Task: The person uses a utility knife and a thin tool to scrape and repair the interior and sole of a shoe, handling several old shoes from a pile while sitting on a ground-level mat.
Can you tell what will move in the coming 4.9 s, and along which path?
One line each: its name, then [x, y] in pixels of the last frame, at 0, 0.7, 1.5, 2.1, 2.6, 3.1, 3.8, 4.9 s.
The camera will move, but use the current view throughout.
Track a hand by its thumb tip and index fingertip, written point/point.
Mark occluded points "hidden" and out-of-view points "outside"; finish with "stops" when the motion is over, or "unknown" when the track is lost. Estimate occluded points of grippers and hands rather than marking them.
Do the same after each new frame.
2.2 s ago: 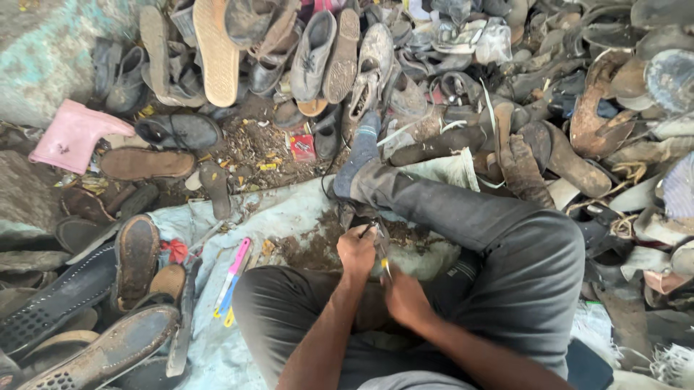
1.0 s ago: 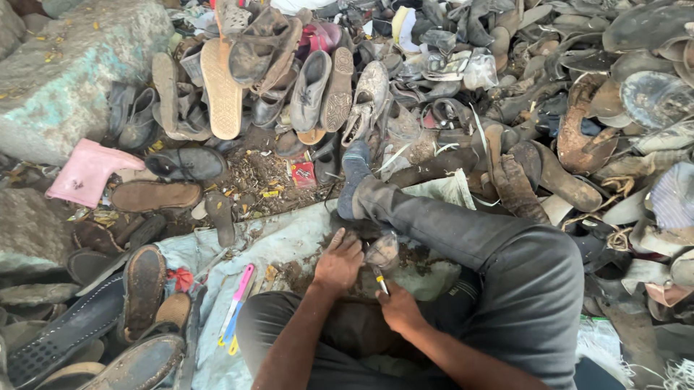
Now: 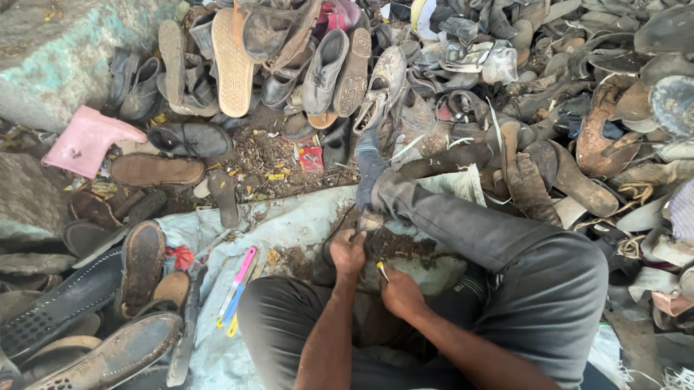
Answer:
yellow-handled utility knife: [381, 268] [377, 256] [379, 273] [373, 255] [376, 270] [373, 280] [354, 289] [383, 260]
worn dark brown shoe (upper): [356, 233] [351, 222] [343, 223] [342, 220] [340, 228] [338, 236] [338, 233] [349, 219]
left hand: [363, 227]/[356, 229] [355, 222]/[349, 226] [354, 224]/[346, 230] [357, 229]/[344, 231] [351, 229]/[338, 238] [349, 229]/[335, 238] [346, 227]/[336, 233] [373, 228]/[339, 225]
right hand: [378, 276]/[378, 269] [378, 266]/[380, 265] [383, 286]/[379, 272] [376, 267]/[374, 254] [383, 282]/[381, 268] [380, 290]/[378, 285] [356, 303]/[359, 304] [379, 267]/[381, 263]

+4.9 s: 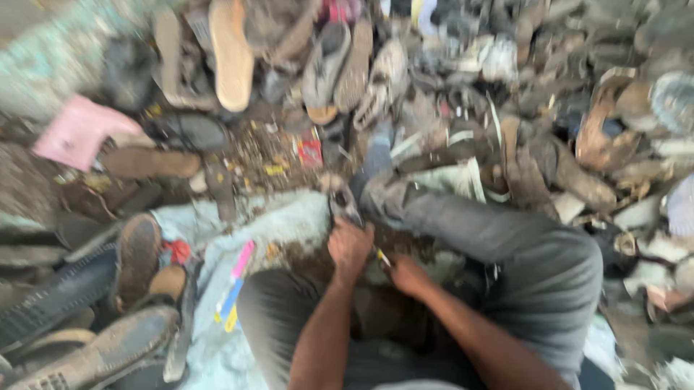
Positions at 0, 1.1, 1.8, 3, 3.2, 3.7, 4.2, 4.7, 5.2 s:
yellow-handled utility knife: [381, 256] [390, 289] [378, 274] [391, 252] [397, 248] [365, 221] [361, 218] [357, 214] [361, 228]
worn dark brown shoe (upper): [347, 214] [347, 218] [338, 232] [328, 221] [327, 220] [321, 223] [320, 220] [320, 225] [323, 229]
left hand: [371, 224]/[336, 221] [365, 223]/[344, 227] [341, 234]/[341, 239] [369, 260]/[362, 234] [364, 239]/[360, 232] [358, 239]/[354, 236] [343, 219]/[320, 208] [333, 216]/[328, 222] [335, 223]/[333, 225]
right hand: [377, 263]/[379, 259] [391, 306]/[393, 288] [374, 286]/[377, 272] [399, 267]/[392, 263] [409, 265]/[402, 260] [374, 244]/[375, 217] [626, 182]/[619, 190] [368, 227]/[366, 212] [369, 237]/[363, 226]

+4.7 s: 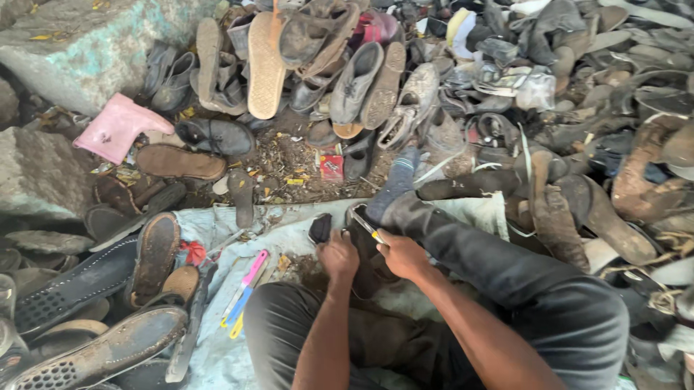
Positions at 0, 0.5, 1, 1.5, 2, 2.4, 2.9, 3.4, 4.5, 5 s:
yellow-handled utility knife: [372, 232] [374, 246] [380, 256] [385, 279] [398, 290] [400, 312] [399, 287] [410, 269] [386, 288] [385, 290]
worn dark brown shoe (upper): [334, 238] [337, 243] [337, 244] [334, 253] [321, 267] [305, 272] hidden hidden hidden hidden
small black shoe: [358, 155] [358, 155] [358, 155] [358, 155] [358, 155] [358, 155] [358, 155] [358, 155] [357, 153] [346, 163]
left hand: [347, 231]/[343, 236] [349, 238]/[347, 240] [349, 239]/[346, 239] [345, 245]/[341, 242] [342, 252]/[337, 248] [301, 256]/[294, 256] [553, 280]/[558, 264] [362, 244]/[358, 253] [363, 177]/[355, 166] [341, 165]/[337, 176]
right hand: [381, 247]/[381, 231] [381, 257]/[377, 244] [386, 268]/[381, 255] [399, 292]/[388, 276] [412, 306]/[403, 288] [417, 328]/[404, 307] [414, 306]/[413, 288] [413, 290]/[417, 273] [393, 305]/[394, 286] [392, 306]/[392, 285]

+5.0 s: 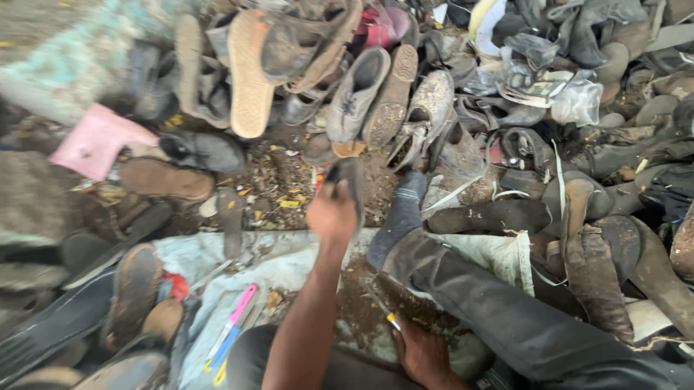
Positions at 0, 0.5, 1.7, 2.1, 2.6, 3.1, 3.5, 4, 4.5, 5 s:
yellow-handled utility knife: [389, 316] [395, 291] [420, 301] [393, 282] [391, 293] [378, 286] [371, 292] [366, 309] [357, 316] [393, 301]
small black shoe: [345, 190] [330, 272] [364, 273] [360, 277] [360, 279] [358, 277] [357, 272] [352, 278] [356, 281] [369, 273]
left hand: [342, 183]/[338, 194] [335, 262]/[330, 260] [380, 268]/[365, 223] [367, 274]/[365, 238] [364, 276]/[357, 243] [362, 274]/[351, 246] [360, 272]/[347, 246] [358, 271]/[344, 246] [359, 271]/[345, 246] [390, 277]/[382, 278]
right hand: [396, 335]/[397, 311] [403, 310]/[403, 289] [424, 319]/[426, 297] [400, 300]/[398, 276] [401, 317]/[399, 289] [382, 301]/[380, 295] [373, 310]/[372, 306] [363, 318]/[364, 308] [357, 336]/[358, 326] [388, 311]/[389, 295]

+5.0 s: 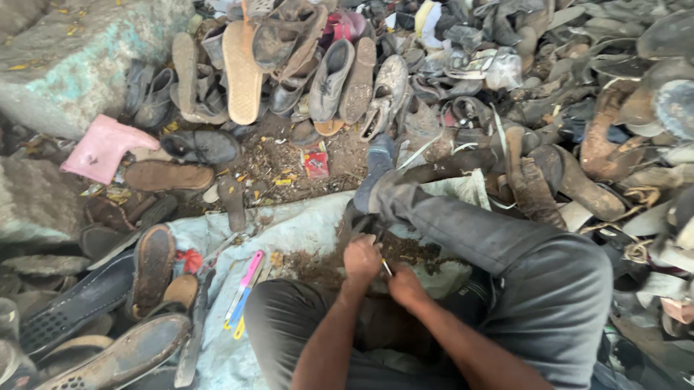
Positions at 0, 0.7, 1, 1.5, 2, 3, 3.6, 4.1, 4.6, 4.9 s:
yellow-handled utility knife: [385, 264] [382, 271] [382, 266] [376, 265] [373, 269] [384, 259] [391, 281] [384, 293] stops
small black shoe: [360, 231] [364, 239] [371, 242] [370, 238] [373, 237] [365, 237] stops
left hand: [379, 242]/[372, 245] [373, 240]/[370, 249] [373, 235]/[373, 239] [367, 229]/[368, 228] [367, 246]/[375, 235] [368, 237]/[363, 235] [363, 236]/[363, 234] [357, 234]/[358, 233] [358, 250]/[346, 245] [363, 267]/[344, 245]
right hand: [382, 273]/[380, 260] [385, 285]/[386, 284] [382, 279]/[384, 278] [374, 271]/[371, 275] [367, 271]/[368, 272] [383, 265]/[386, 260] [392, 290]/[392, 283] [386, 303]/[387, 297] [391, 309]/[392, 304] [391, 305]/[392, 299]

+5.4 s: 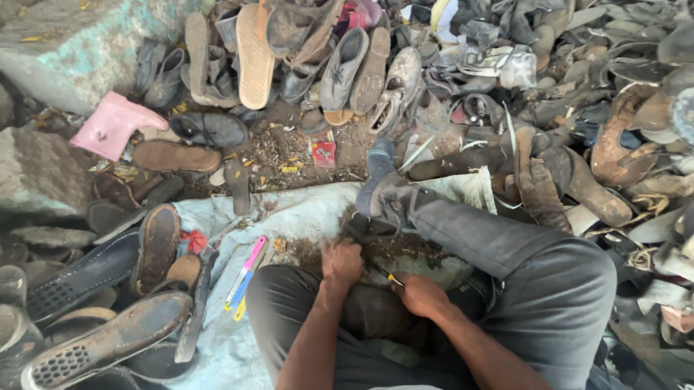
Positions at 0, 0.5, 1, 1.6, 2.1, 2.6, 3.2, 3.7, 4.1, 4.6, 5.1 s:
yellow-handled utility knife: [390, 277] [406, 269] [388, 256] [391, 295] [389, 292] [389, 253] [393, 257] [415, 293] [415, 263] [406, 271] [379, 261]
small black shoe: [369, 230] [371, 226] [371, 232] [369, 229] [363, 222] [344, 228] [348, 229] [337, 250] [343, 233] [333, 243] [430, 146]
left hand: [357, 257]/[356, 249] [375, 245]/[371, 240] [377, 242]/[369, 239] [376, 240]/[374, 241] [363, 234]/[365, 241] [365, 249]/[357, 247] [366, 251]/[359, 249] [353, 256]/[342, 259] [374, 238]/[351, 236] [357, 248]/[354, 252] [468, 198]/[462, 188]
right hand: [395, 288]/[396, 283] [414, 280]/[408, 270] [389, 265]/[390, 265] [392, 305]/[394, 301] [385, 302]/[392, 290] [395, 272]/[396, 251] [403, 266]/[392, 252] [425, 299]/[421, 288] [421, 271]/[413, 263] [411, 283]/[403, 271] [404, 284]/[394, 273]

